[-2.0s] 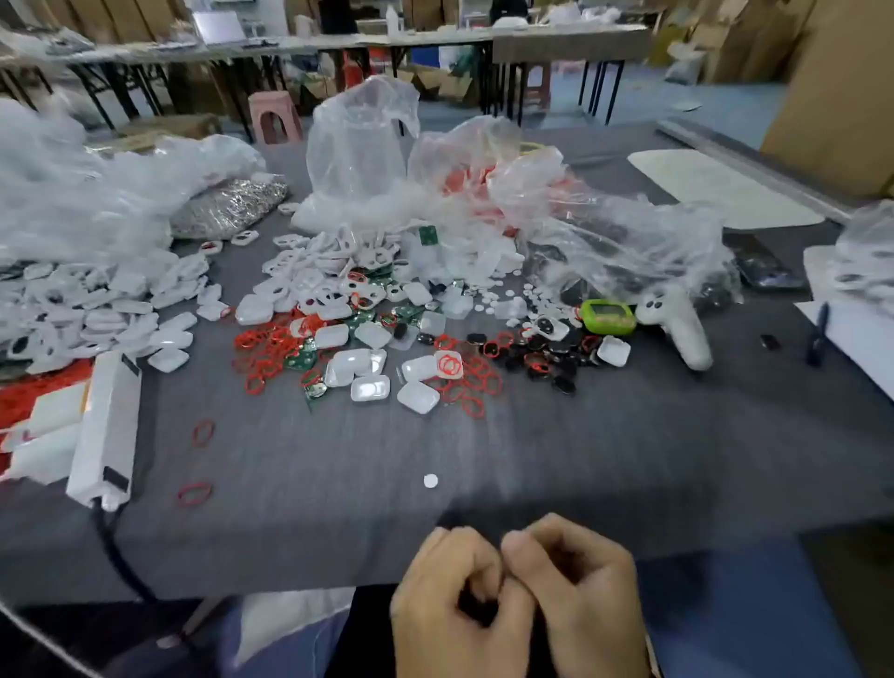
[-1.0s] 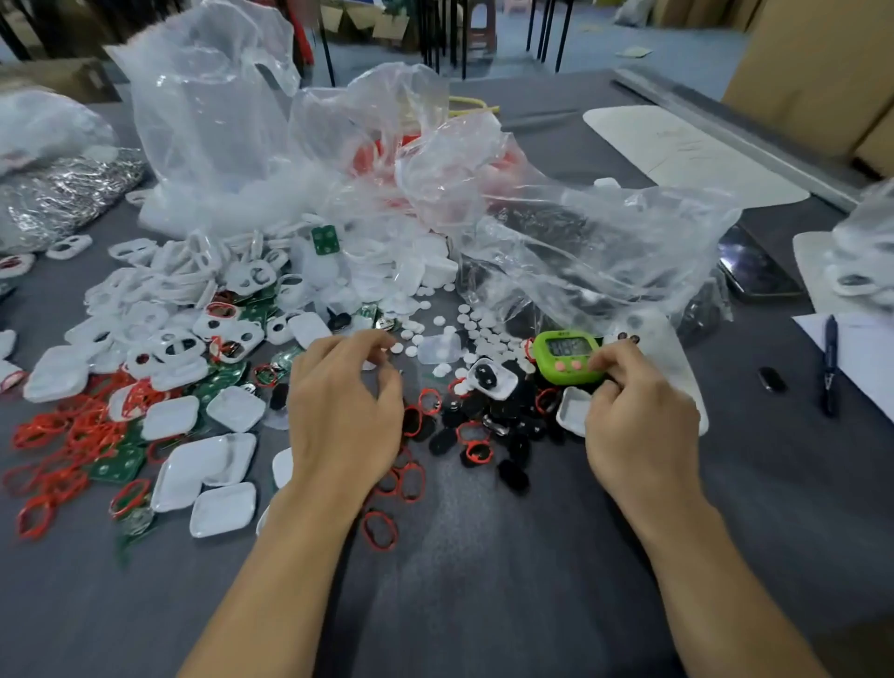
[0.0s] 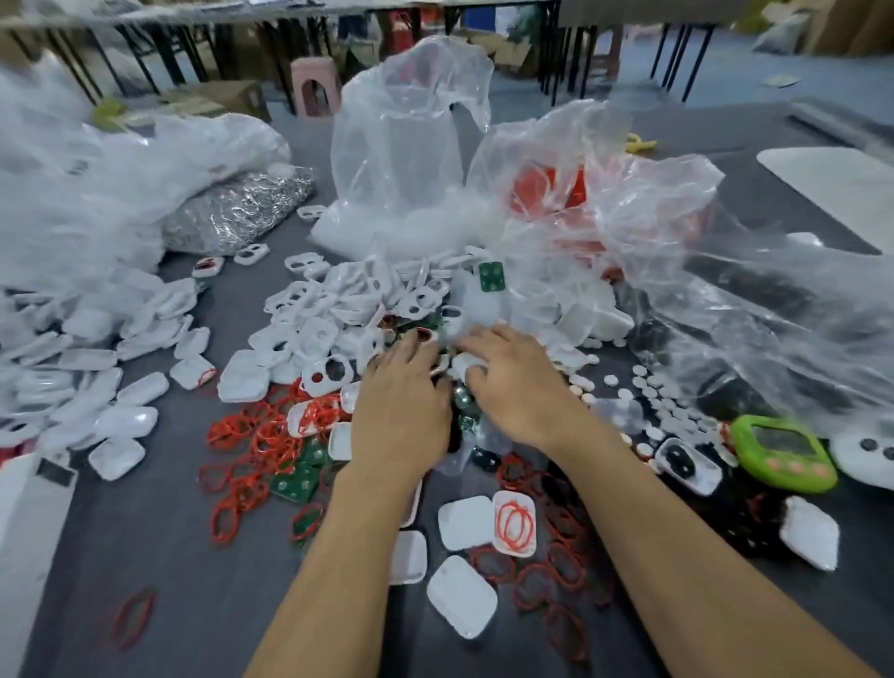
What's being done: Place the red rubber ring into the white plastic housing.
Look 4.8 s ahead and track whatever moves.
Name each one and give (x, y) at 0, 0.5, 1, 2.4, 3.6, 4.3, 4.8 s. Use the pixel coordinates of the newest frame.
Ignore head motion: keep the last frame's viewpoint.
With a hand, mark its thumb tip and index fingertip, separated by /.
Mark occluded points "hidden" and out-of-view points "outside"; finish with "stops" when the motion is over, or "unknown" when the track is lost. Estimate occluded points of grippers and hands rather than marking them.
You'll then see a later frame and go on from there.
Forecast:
white plastic housing with two holes: hidden (432, 348) (508, 352) (443, 346) (500, 371) (457, 351) (294, 320)
left hand: (442, 375)/(443, 339) (432, 321)/(462, 318) (493, 373)/(505, 336) (419, 310)/(464, 323) (482, 327)/(520, 342) (434, 313)/(476, 325) (263, 299)/(310, 285)
right hand: (476, 367)/(454, 331) (479, 347)/(474, 318) (507, 365)/(505, 370) (550, 368)/(542, 365) (625, 391)/(610, 386) (521, 334)/(492, 329) (430, 340)/(409, 339)

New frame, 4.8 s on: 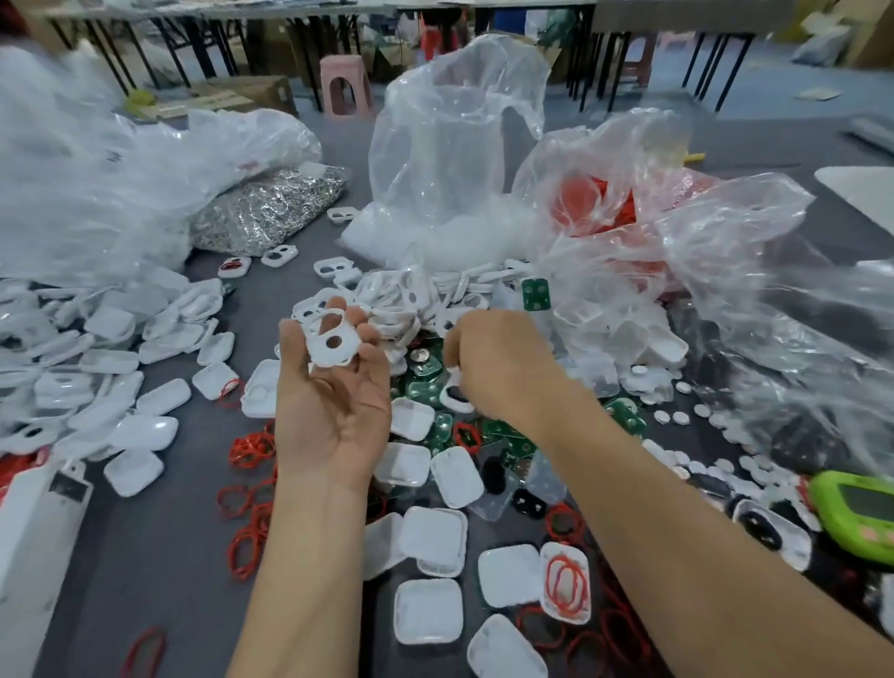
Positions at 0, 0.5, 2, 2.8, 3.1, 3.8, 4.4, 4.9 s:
white plastic housing with two holes: (331, 338) (292, 320) (559, 411) (582, 430) (577, 432) stops
red rubber ring: hidden hidden (610, 383) (594, 418) (592, 420) (581, 422) stops
left hand: (300, 314)/(351, 301) (242, 264)/(322, 282) (547, 370)/(580, 378) (609, 443)/(598, 390) (582, 422)/(593, 393) (572, 436)/(593, 399) (576, 430)/(588, 414) (563, 442)/(596, 403)
right hand: (469, 362)/(446, 358) (256, 495)/(242, 465) (607, 393)/(607, 379) (570, 437)/(588, 396) (578, 437)/(584, 399) (572, 437)/(576, 402) (580, 428)/(587, 413) (579, 440)/(587, 414)

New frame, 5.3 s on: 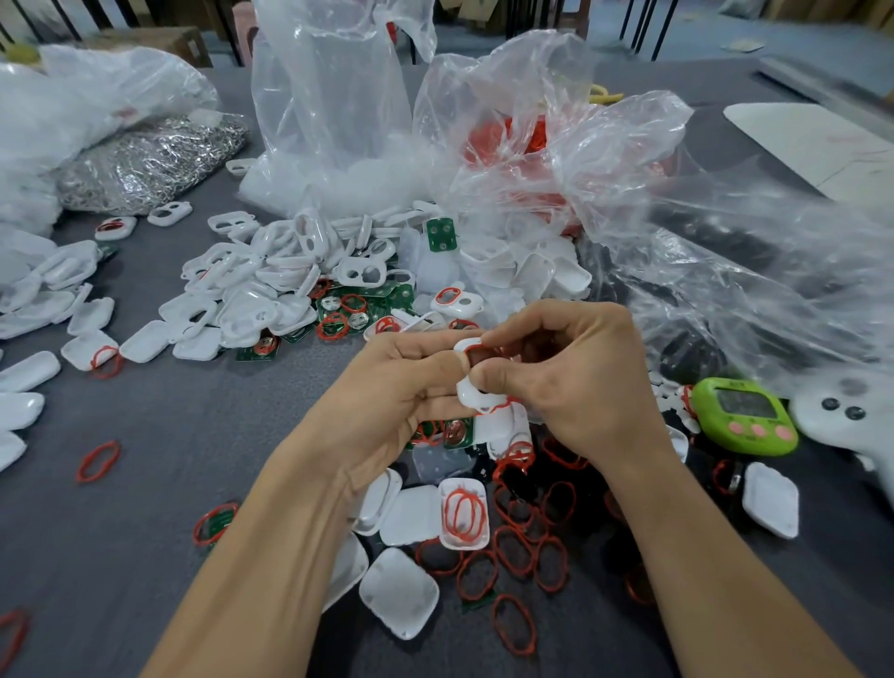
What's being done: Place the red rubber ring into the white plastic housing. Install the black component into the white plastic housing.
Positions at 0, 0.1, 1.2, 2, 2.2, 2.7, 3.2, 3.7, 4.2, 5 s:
white plastic housing with two holes: (478, 375) (476, 379) (481, 357) (473, 333) (471, 316) (475, 339) (484, 351) (517, 369) (517, 372) (477, 365)
red rubber ring: (479, 355) (476, 358) (481, 342) hidden hidden hidden (481, 333) (511, 352) (511, 354) (468, 350)
black oval component: hidden hidden hidden hidden hidden hidden hidden hidden (586, 329) (500, 343)
left hand: (472, 361)/(499, 346) (474, 366)/(499, 351) (477, 360)/(497, 314) (470, 326)/(462, 279) (471, 334)/(465, 299) (492, 353)/(473, 282) (506, 363)/(485, 306) (511, 371)/(533, 330) (515, 381)/(538, 335) (501, 387)/(512, 314)
right hand: (462, 376)/(481, 347) (459, 382)/(481, 355) (491, 336)/(500, 324) (492, 331)/(484, 327) (487, 338)/(475, 336) (489, 325)/(494, 318) (544, 316)/(527, 299) (588, 470)/(577, 439) (592, 332)/(590, 330) (516, 336)/(513, 321)

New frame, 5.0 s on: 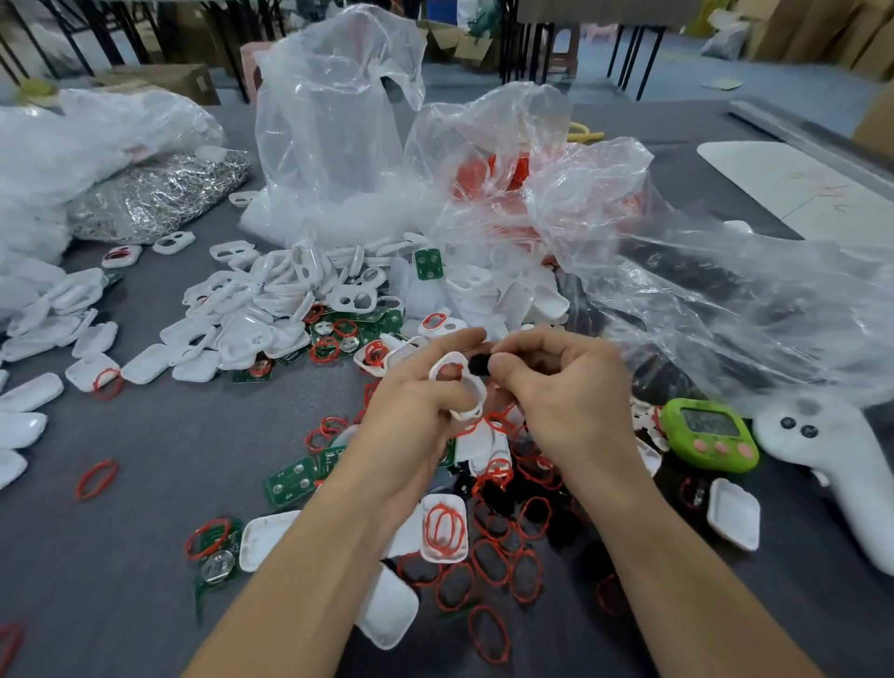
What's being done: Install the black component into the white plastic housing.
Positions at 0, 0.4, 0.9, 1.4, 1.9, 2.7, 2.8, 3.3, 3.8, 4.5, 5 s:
white plastic housing with two holes: (458, 386) (479, 370) (464, 365) (497, 374) (495, 379) (462, 372) (451, 351) (485, 361) (481, 360) (482, 356) (464, 352)
red rubber ring: (450, 372) (470, 368) hidden hidden hidden hidden hidden (499, 359) (489, 353) (482, 348) hidden
black oval component: (479, 365) (484, 358) (490, 349) (493, 360) (489, 364) (461, 359) (467, 359) (499, 359) (489, 353) (483, 348) (520, 343)
left hand: (480, 406)/(491, 338) (473, 368)/(480, 344) (470, 370)/(474, 343) (490, 373)/(518, 346) (487, 388)/(513, 350) (455, 354)/(480, 337) (451, 355)/(462, 324) (484, 385)/(468, 315) (500, 382)/(491, 315) (488, 375)/(485, 345) (478, 343)/(465, 313)
right hand: (494, 359)/(491, 345) (492, 352)/(488, 348) (504, 342)/(499, 340) (503, 343)/(503, 346) (490, 358)/(506, 354) (492, 357)/(495, 362) (483, 354)/(471, 363) (507, 357)/(485, 342) (512, 334)/(479, 343) (494, 340)/(476, 349) (518, 340)/(511, 344)

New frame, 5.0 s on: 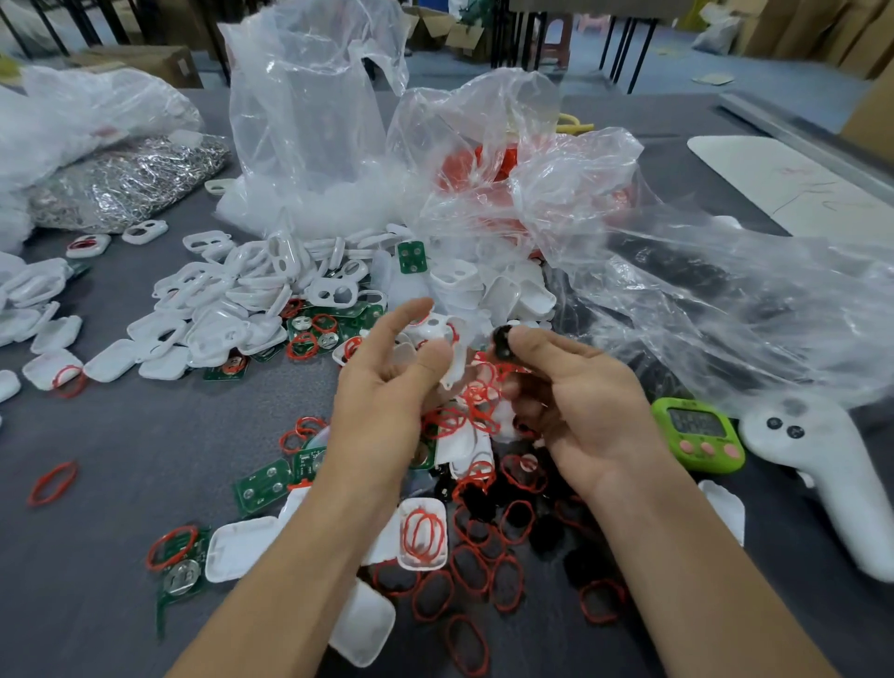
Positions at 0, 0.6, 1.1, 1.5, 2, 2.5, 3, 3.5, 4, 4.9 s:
white plastic housing with two holes: (444, 351) (466, 362) (452, 373) (452, 377) (458, 381) (468, 385) (465, 389) (460, 378) (420, 374) (445, 372)
black oval component: (503, 341) (481, 356) (449, 356) (450, 363) (458, 371) (465, 368) (464, 371) (460, 361) (419, 356) (443, 359)
left hand: (459, 341)/(446, 310) (455, 343)/(479, 332) (449, 376)/(462, 346) (455, 369)/(460, 349) (459, 390)/(470, 355) (464, 382)/(481, 355) (458, 369)/(482, 348) (456, 350)/(485, 354) (427, 361)/(439, 352) (432, 336)/(467, 335)
right hand: (501, 338)/(494, 342) (468, 367)/(477, 349) (465, 373)/(453, 349) (468, 356)/(473, 329) (462, 386)/(461, 363) (472, 358)/(470, 360) (467, 363)/(463, 377) (468, 352)/(465, 357) (591, 394)/(567, 401) (496, 370)/(504, 370)

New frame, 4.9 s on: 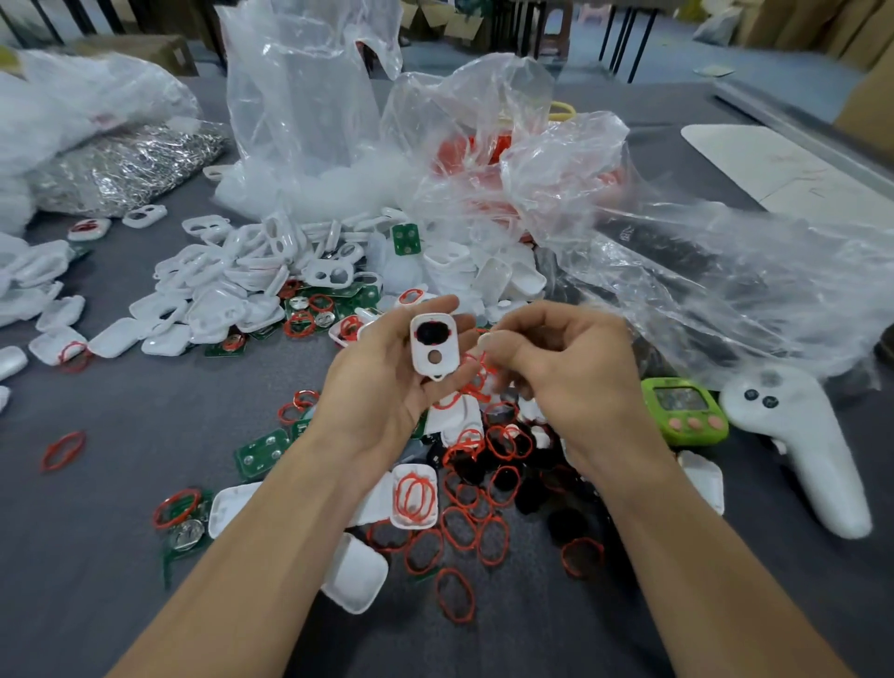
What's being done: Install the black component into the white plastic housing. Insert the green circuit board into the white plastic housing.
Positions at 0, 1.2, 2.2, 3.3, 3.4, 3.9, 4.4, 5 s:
white plastic housing with two holes: (434, 345) (467, 351) (466, 351) (416, 342) (401, 334) (322, 314) (320, 314) (372, 331)
black oval component: (433, 333) (468, 337) (468, 338) (420, 328) (404, 321) (322, 301) (320, 304) (371, 319)
small white round button: (485, 338) (459, 366) (462, 366) (415, 354) (400, 346) hidden hidden hidden
left hand: (421, 310)/(456, 310) (457, 338)/(477, 323) (451, 334)/(485, 326) (424, 348)/(435, 315) (409, 337)/(416, 307) (334, 314)/(341, 288) (332, 321)/(334, 291) (376, 336)/(384, 304)
right hand: (483, 342)/(489, 342) (461, 366)/(460, 349) (462, 351)/(500, 359) (501, 329)/(497, 321) (509, 329)/(503, 320) (493, 329)/(484, 320) (478, 304)/(449, 291) (461, 325)/(444, 292)

